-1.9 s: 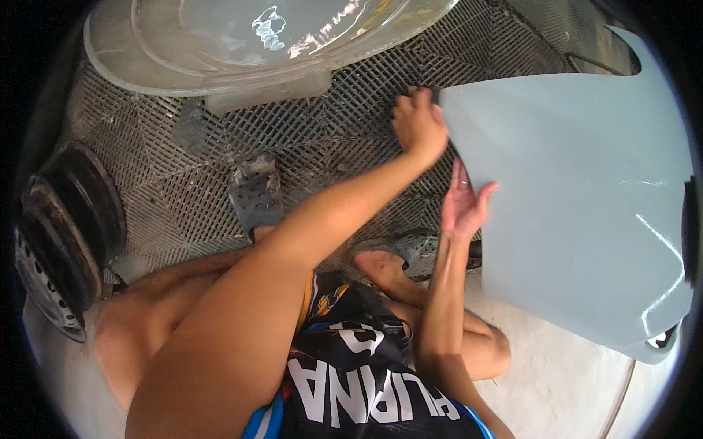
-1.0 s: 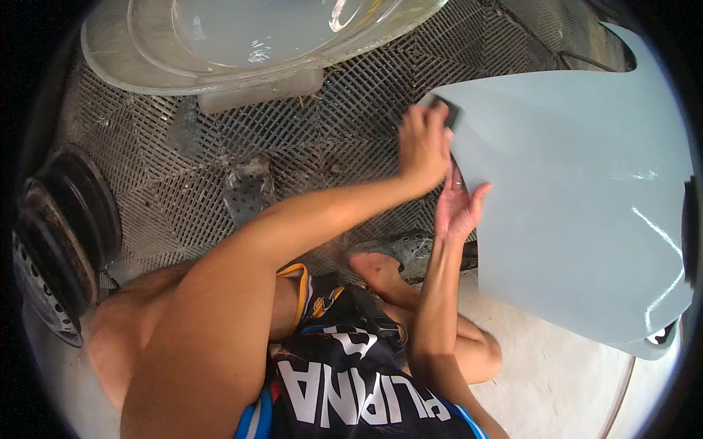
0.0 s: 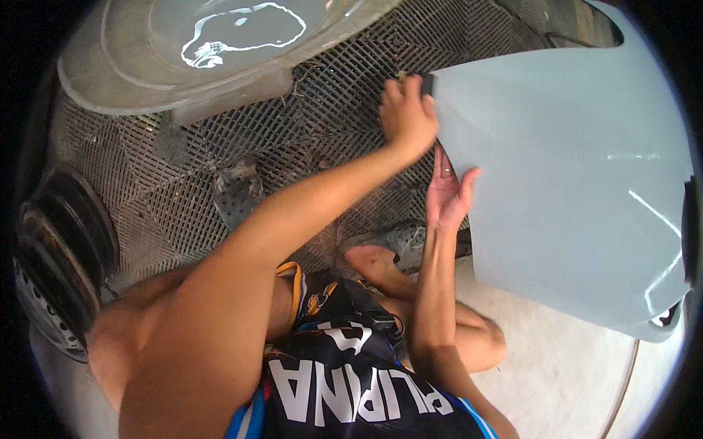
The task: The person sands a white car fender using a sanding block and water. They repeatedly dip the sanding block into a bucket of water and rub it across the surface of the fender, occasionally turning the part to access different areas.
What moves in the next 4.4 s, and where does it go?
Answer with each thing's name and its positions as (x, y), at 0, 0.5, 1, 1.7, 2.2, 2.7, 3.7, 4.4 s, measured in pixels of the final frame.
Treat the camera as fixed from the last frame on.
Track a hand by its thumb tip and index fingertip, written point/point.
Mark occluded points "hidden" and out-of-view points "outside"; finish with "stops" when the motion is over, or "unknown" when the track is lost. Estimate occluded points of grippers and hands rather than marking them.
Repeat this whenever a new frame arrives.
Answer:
black sanding block: (425, 90) (420, 90) (441, 118) (437, 113) (446, 99) (429, 98) (405, 111) (414, 111)
left hand: (451, 122)/(443, 98) (435, 104)/(423, 86) (439, 130)/(429, 110) (436, 121)/(426, 105) (451, 125)/(446, 104) (443, 119)/(434, 100) (421, 128)/(407, 107) (432, 134)/(417, 112)
right hand: (482, 171)/(466, 146) (484, 175)/(473, 151) (484, 174)/(469, 150) (484, 176)/(473, 152) (483, 174)/(470, 149) (487, 176)/(475, 151) (465, 182)/(460, 161) (483, 186)/(472, 159)

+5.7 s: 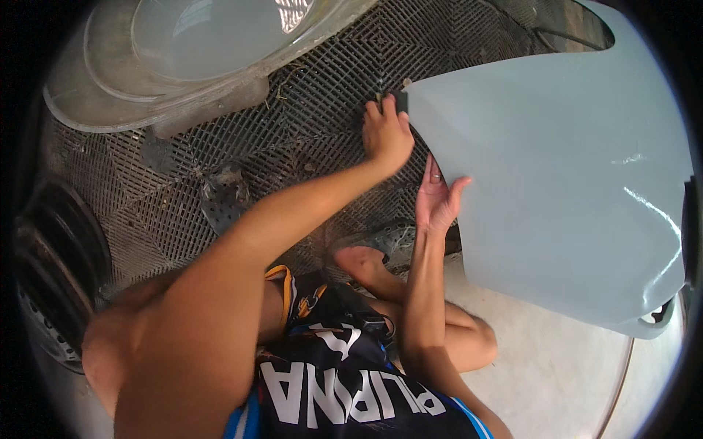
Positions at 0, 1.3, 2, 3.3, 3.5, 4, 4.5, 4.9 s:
black sanding block: (400, 106) (418, 88) (405, 112) (411, 100) (420, 100) (424, 106) (413, 99) (409, 109)
left hand: (413, 124)/(400, 106) (436, 111)/(427, 90) (414, 125)/(401, 105) (416, 117)/(409, 95) (418, 112)/(411, 89) (429, 124)/(422, 106) (421, 115)/(411, 96) (417, 130)/(407, 113)
right hand: (474, 180)/(461, 152) (474, 177)/(462, 153) (481, 187)/(465, 157) (484, 193)/(469, 158) (481, 194)/(469, 160) (478, 195)/(467, 159) (482, 194)/(468, 162) (481, 197)/(468, 165)

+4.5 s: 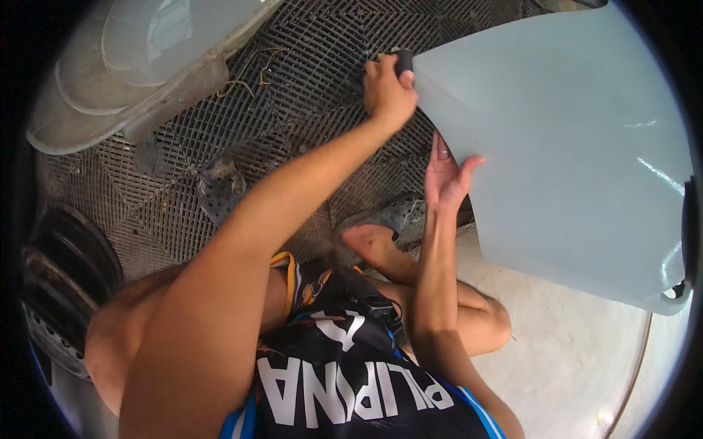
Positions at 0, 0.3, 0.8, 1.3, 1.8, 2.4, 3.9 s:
black sanding block: (403, 67) (401, 78) (397, 73) (431, 80) (455, 114) (376, 47) outside
left hand: (414, 82)/(401, 64) (413, 99)/(400, 82) (406, 85)/(394, 73) (438, 97)/(434, 78) (447, 125)/(445, 100) (374, 36)/(373, 27) unknown
right hand: (489, 160)/(470, 127) (488, 163)/(472, 131) (485, 163)/(473, 132) (490, 166)/(471, 129) (484, 162)/(466, 128) (481, 158)/(468, 126) (479, 106)/(420, 58)

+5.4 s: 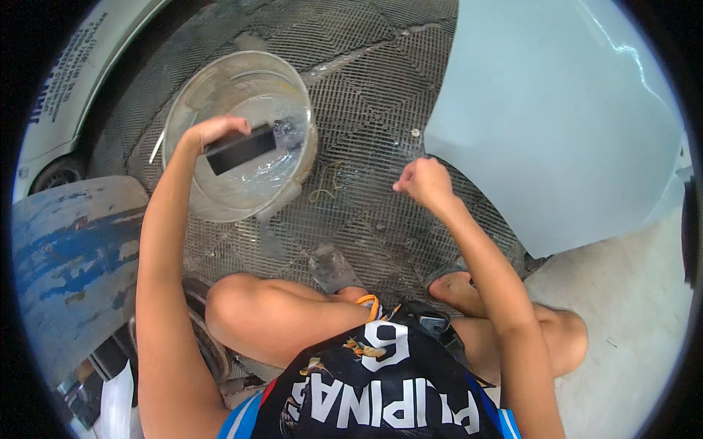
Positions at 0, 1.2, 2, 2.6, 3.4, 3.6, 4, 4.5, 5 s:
black sanding block: (242, 150) (495, 81) (230, 130) (243, 131) (426, 48) (491, 82) (450, 135) (479, 124) (452, 106)
left hand: (246, 128)/(249, 135) (523, 72)/(502, 85) (236, 107)/(229, 110) (245, 113)/(231, 103) (423, 44)/(404, 15) (498, 97)/(474, 68) (457, 139)/(440, 129) (471, 139)/(459, 120) (466, 104)/(449, 89)
right hand: (399, 186)/(406, 184) (479, 173)/(467, 134) (272, 168)/(268, 156) (307, 84)/(294, 79) unknown

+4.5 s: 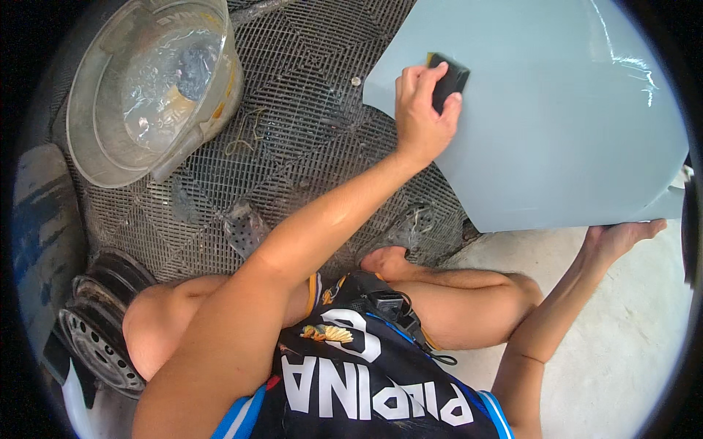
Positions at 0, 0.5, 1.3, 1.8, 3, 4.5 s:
black sanding block: (447, 86) (420, 60) (407, 66) (423, 65) (460, 3) (440, 31)
left hand: (434, 100)/(424, 77) (437, 61)/(421, 42) (427, 73)/(414, 58) (437, 77)/(431, 52) (462, 11)/outside (442, 36)/(423, 25)

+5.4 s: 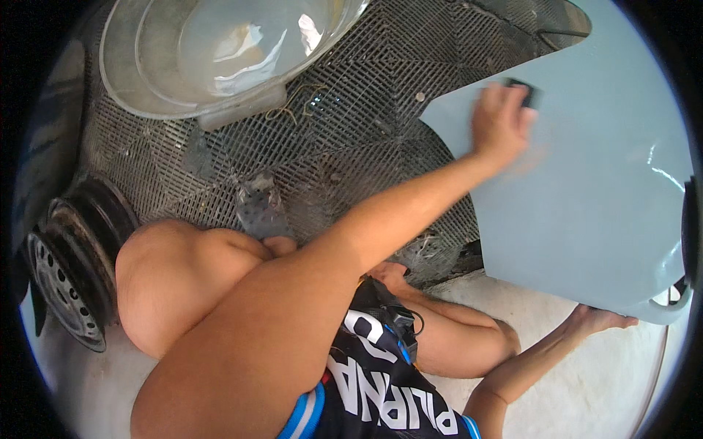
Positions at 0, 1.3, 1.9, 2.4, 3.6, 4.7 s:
black sanding block: (520, 99) (440, 107) (475, 165) (446, 108) (575, 79) (456, 94)
left hand: (519, 113)/(511, 94) (451, 119)/(439, 102) (484, 183)/(474, 164) (458, 112)/(445, 104) (532, 84)/(520, 66) (476, 83)/(462, 69)

